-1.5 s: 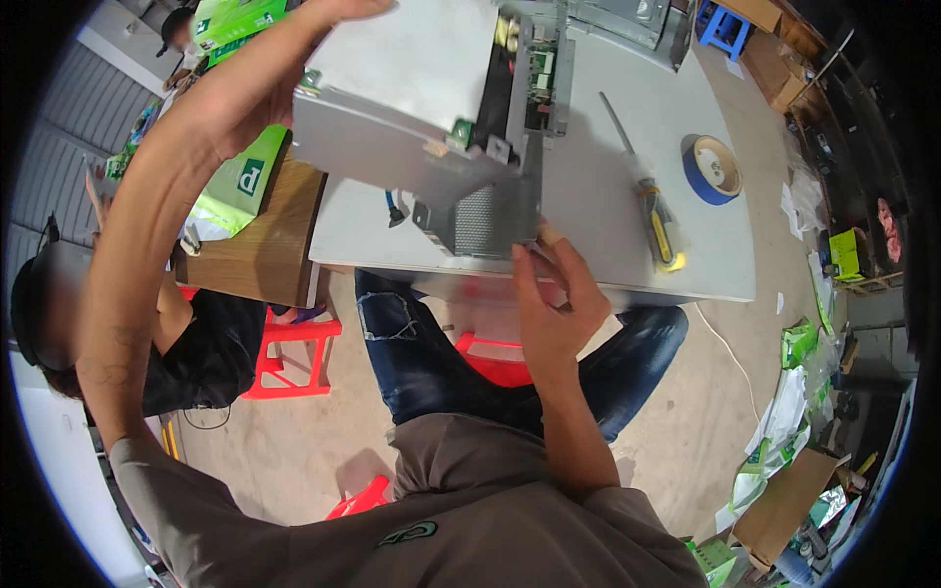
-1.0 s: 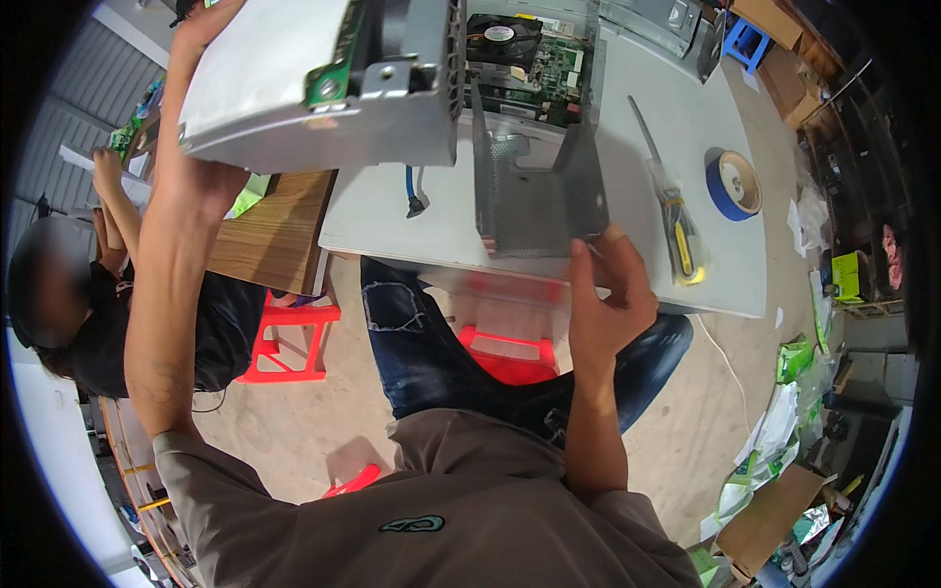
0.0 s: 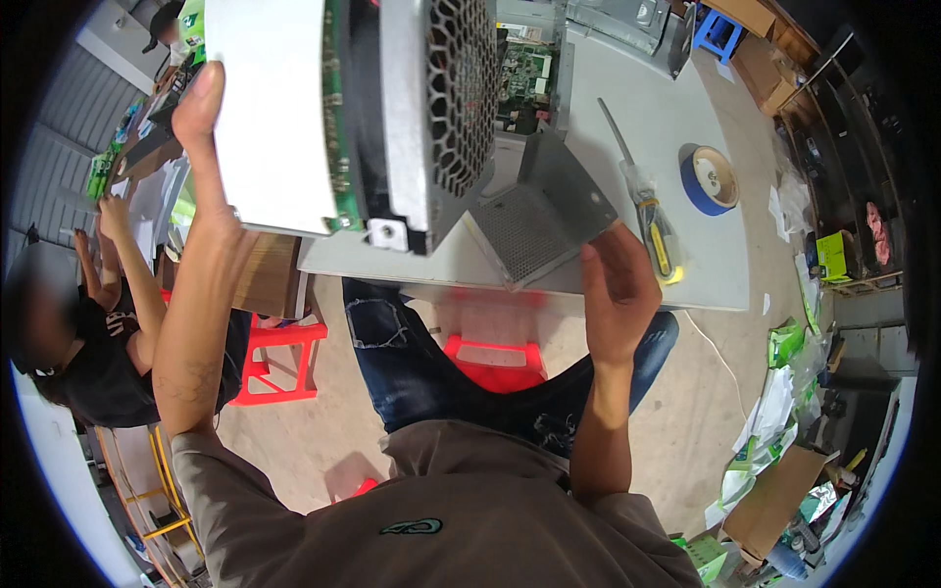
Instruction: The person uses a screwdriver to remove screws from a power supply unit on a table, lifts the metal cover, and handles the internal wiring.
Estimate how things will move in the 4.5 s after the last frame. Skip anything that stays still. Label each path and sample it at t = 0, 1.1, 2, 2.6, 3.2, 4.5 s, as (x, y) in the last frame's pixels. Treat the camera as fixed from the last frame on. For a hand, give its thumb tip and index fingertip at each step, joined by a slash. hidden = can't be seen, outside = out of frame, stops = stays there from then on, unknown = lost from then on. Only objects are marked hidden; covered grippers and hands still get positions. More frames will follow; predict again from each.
silver power supply unit with cables: (350, 118) (568, 73) (584, 58) (514, 105) (522, 129) (504, 160)
gray perforated metal cover: (541, 213) (513, 235) (513, 235) (513, 235) (513, 235) (478, 252)
left hand: (207, 68)/(266, 60) (470, 39)/outside outside/(486, 7) (419, 45)/(461, 57) (437, 70)/(480, 101) (406, 101)/(448, 100)
right hand: (588, 252)/(607, 223) (686, 119)/(718, 43) (672, 115)/(701, 26) (539, 152)/outside (557, 177)/(528, 26) (551, 221)/(515, 98)

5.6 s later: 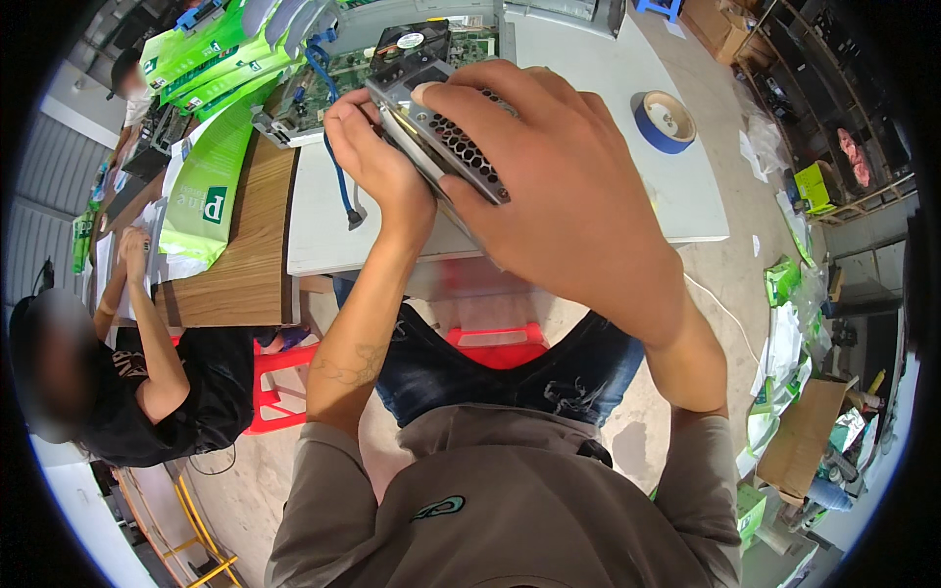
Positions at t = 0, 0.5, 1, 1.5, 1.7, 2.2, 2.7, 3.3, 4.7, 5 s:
silver power supply unit with cables: (448, 140) (482, 141) (482, 138) (477, 131) (428, 132) (395, 139) (384, 159) (393, 166) (374, 174) (381, 178)
gray perforated metal cover: (448, 213) (441, 204) (464, 206) (527, 155) (473, 190) (440, 204) (414, 272) (436, 254) (403, 251) (403, 254)
left hand: (346, 107)/(373, 95) (366, 95)/(393, 90) (386, 58)/(399, 56) (507, 206)/(486, 93) (409, 246)/(425, 132) (411, 214)/(351, 108) (367, 231)/(281, 128) (398, 249)/(370, 129) (351, 225)/(267, 156) (373, 238)/(277, 158)
right hand: (469, 175)/(447, 103) (509, 106)/(502, 43) (527, 99)/(520, 41) (503, 269)/(526, 159) (470, 300)/(495, 192) (403, 288)/(463, 192) (401, 306)/(470, 224) (404, 305)/(468, 226) (481, 198)/(479, 129) (487, 197)/(489, 127)

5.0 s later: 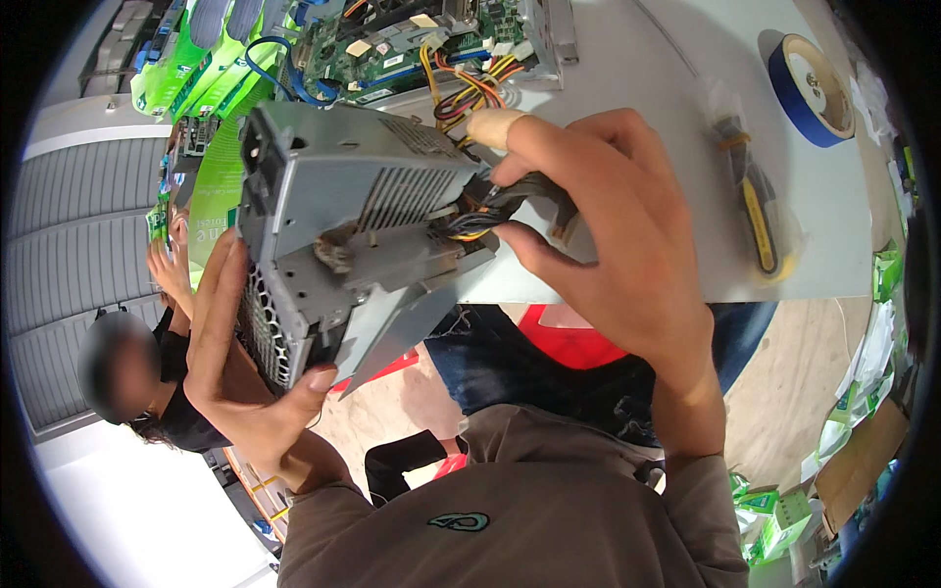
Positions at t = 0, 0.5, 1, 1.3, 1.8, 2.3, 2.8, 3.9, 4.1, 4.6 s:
silver power supply unit with cables: (350, 235) (370, 228) (355, 240) (344, 242) (317, 241) (310, 244) (284, 268) (259, 218) (258, 207) (283, 227)
gray perforated metal cover: (404, 326) (412, 326) (410, 323) (404, 325) (410, 337) (416, 352) hidden hidden hidden hidden
left hand: (327, 368)/(220, 243) (340, 357)/(245, 229) (358, 369)/(244, 254) (354, 373)/(249, 262) (325, 391)/(221, 264) (310, 398)/(210, 271) (330, 436)/(213, 291) (317, 285)/(288, 241) (304, 269)/(285, 219) (336, 277)/(281, 229)
right hand: (526, 228)/(497, 132) (533, 223)/(497, 118) (517, 258)/(496, 162) (407, 394)/(465, 278) (399, 364)/(441, 308) (398, 365)/(445, 316) (408, 363)/(468, 299) (443, 313)/(542, 208) (427, 327)/(529, 206) (461, 310)/(559, 200)

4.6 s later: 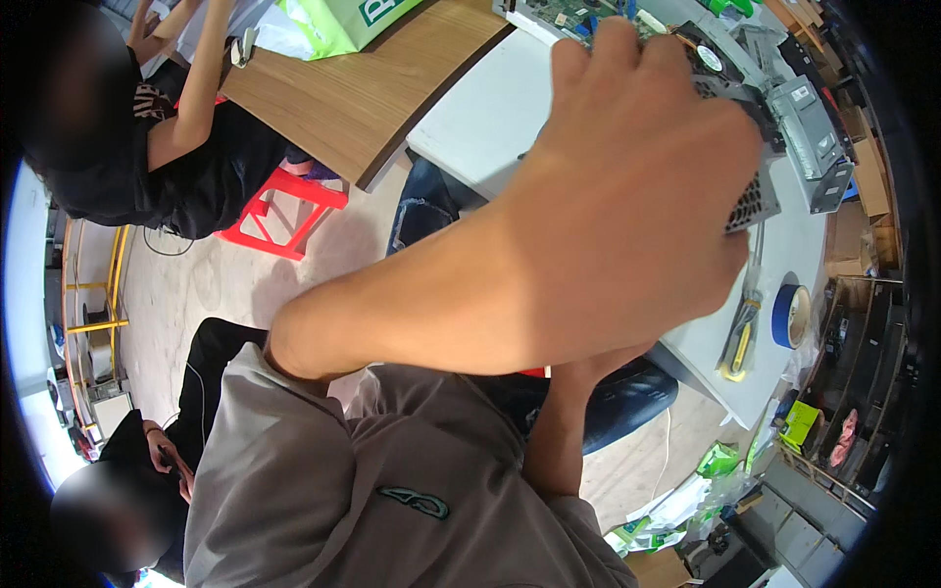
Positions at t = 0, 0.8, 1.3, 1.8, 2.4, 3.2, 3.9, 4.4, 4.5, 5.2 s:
silver power supply unit with cables: (753, 191) (687, 179) (653, 201) (713, 261) (716, 244) (712, 252) (712, 287) (700, 319) (702, 329) (721, 325)
gray perforated metal cover: hidden (624, 252) (629, 243) (636, 232) (644, 227) (644, 221) (646, 266) (641, 309) (642, 315) (651, 289)
left hand: (704, 218)/(703, 153) (664, 276)/(675, 137) (669, 276)/(658, 140) (615, 342)/(671, 187) (602, 342)/(663, 145) (608, 338)/(675, 139) (672, 213)/(679, 177) (649, 295)/(649, 200) (650, 308)/(645, 196) (666, 357)/(687, 200)
right hand: (562, 265)/(694, 262) (523, 259)/(671, 243) (575, 308)/(687, 240) (662, 354)/(715, 314) (665, 328)/(747, 269) (678, 341)/(715, 294) (709, 443)/(736, 357) (647, 404)/(762, 364) (649, 415)/(762, 384) (640, 400)/(767, 412)

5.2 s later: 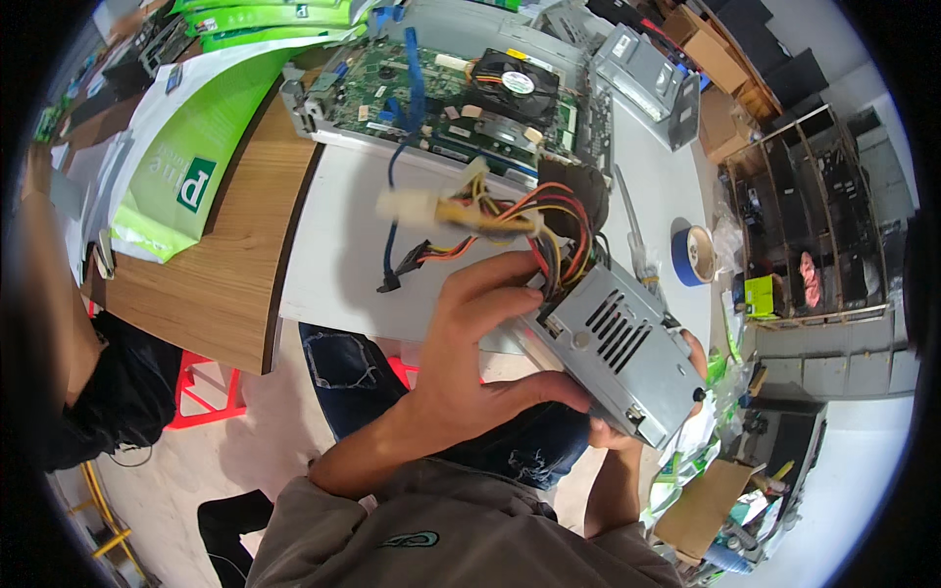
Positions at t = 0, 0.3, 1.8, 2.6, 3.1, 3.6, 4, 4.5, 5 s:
gray perforated metal cover: (541, 350) hidden (562, 338) (530, 341) (537, 356) (545, 361) (540, 369) (534, 364) (535, 361)
left hand: (576, 408)/(531, 292) (593, 398)/(565, 299) (610, 400)/(546, 203) (545, 299)/(532, 287) (547, 317)/(539, 308) (588, 333)/(550, 289) (591, 310)/(533, 304) (591, 343)/(525, 303) (555, 328)/(532, 256)
right hand: (584, 423)/(702, 372) (582, 411)/(664, 330) (582, 382)/(696, 329) (591, 415)/(676, 379) (589, 429)/(670, 397) (597, 425)/(679, 380) (591, 430)/(679, 381) stops

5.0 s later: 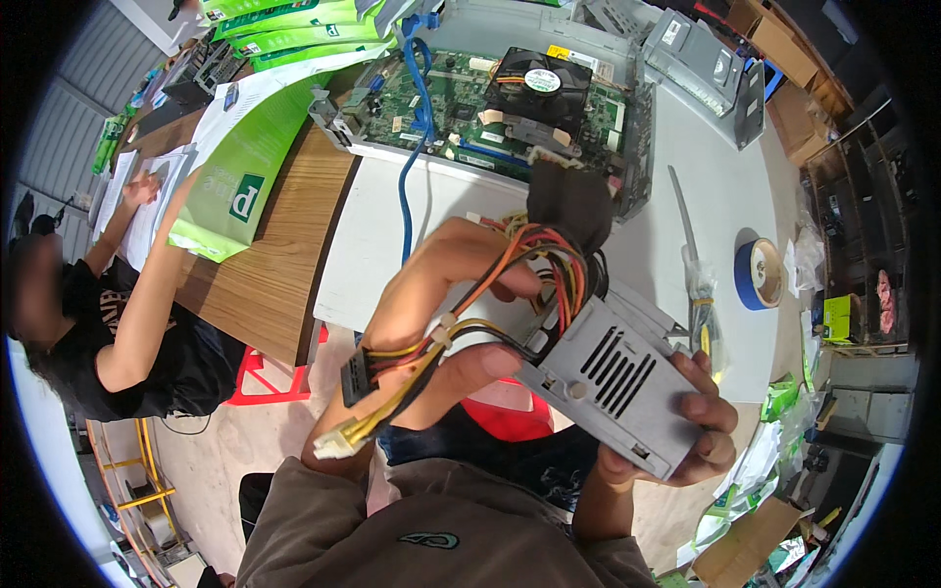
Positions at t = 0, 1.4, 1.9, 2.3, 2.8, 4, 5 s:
silver power supply unit with cables: (617, 382) (611, 379) (614, 376) (614, 375) (616, 374) (600, 378) (517, 415)
gray perforated metal cover: (541, 387) (526, 380) (529, 376) (526, 372) (523, 369) (514, 369) (619, 389)
left hand: (511, 363)/(511, 277) (535, 320)/(544, 220) (582, 197)/(606, 203) (484, 215)/(525, 216) (538, 348)/(570, 296) (452, 364)/(416, 274) (511, 439)/(370, 319)
right hand: (581, 471)/(704, 429) (580, 466)/(691, 429) (580, 465)/(695, 426) (584, 462)/(698, 423) (586, 464)/(702, 412) (561, 459)/(659, 452) (588, 513)/(637, 472)

